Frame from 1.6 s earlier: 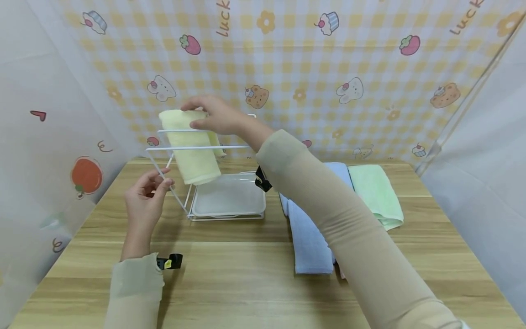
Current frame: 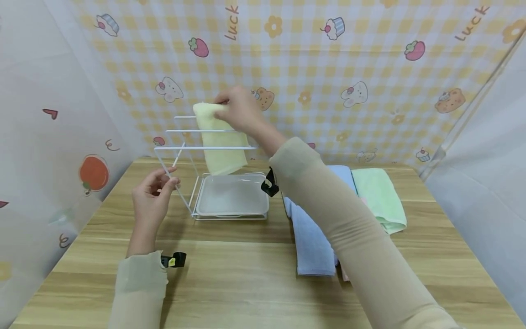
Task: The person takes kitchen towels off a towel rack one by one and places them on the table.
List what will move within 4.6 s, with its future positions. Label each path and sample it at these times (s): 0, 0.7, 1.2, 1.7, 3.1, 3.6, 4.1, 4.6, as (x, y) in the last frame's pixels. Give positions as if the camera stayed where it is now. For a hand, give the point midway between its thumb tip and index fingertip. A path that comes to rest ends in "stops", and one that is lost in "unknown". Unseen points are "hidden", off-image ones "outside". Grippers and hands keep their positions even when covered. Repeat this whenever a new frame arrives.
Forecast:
pale yellow towel: (221, 138) (233, 133) (244, 126) (257, 106) (317, 105) (347, 140) (386, 181) (421, 205)
right hand: (209, 108) (226, 101) (244, 94) (270, 80) (347, 77) (373, 110) (397, 145) (427, 165)

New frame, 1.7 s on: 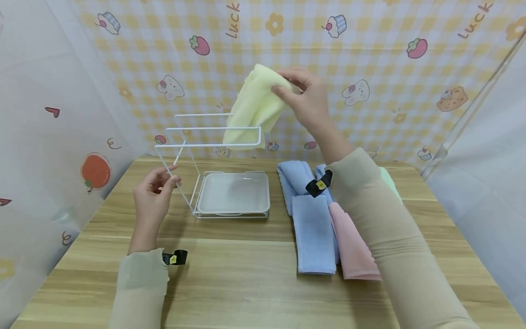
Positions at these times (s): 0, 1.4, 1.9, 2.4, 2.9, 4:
pale yellow towel: (258, 104) (318, 103) (348, 139) (387, 179) (422, 204) (409, 248)
right hand: (271, 78) (348, 75) (374, 108) (399, 144) (428, 164) (400, 211)

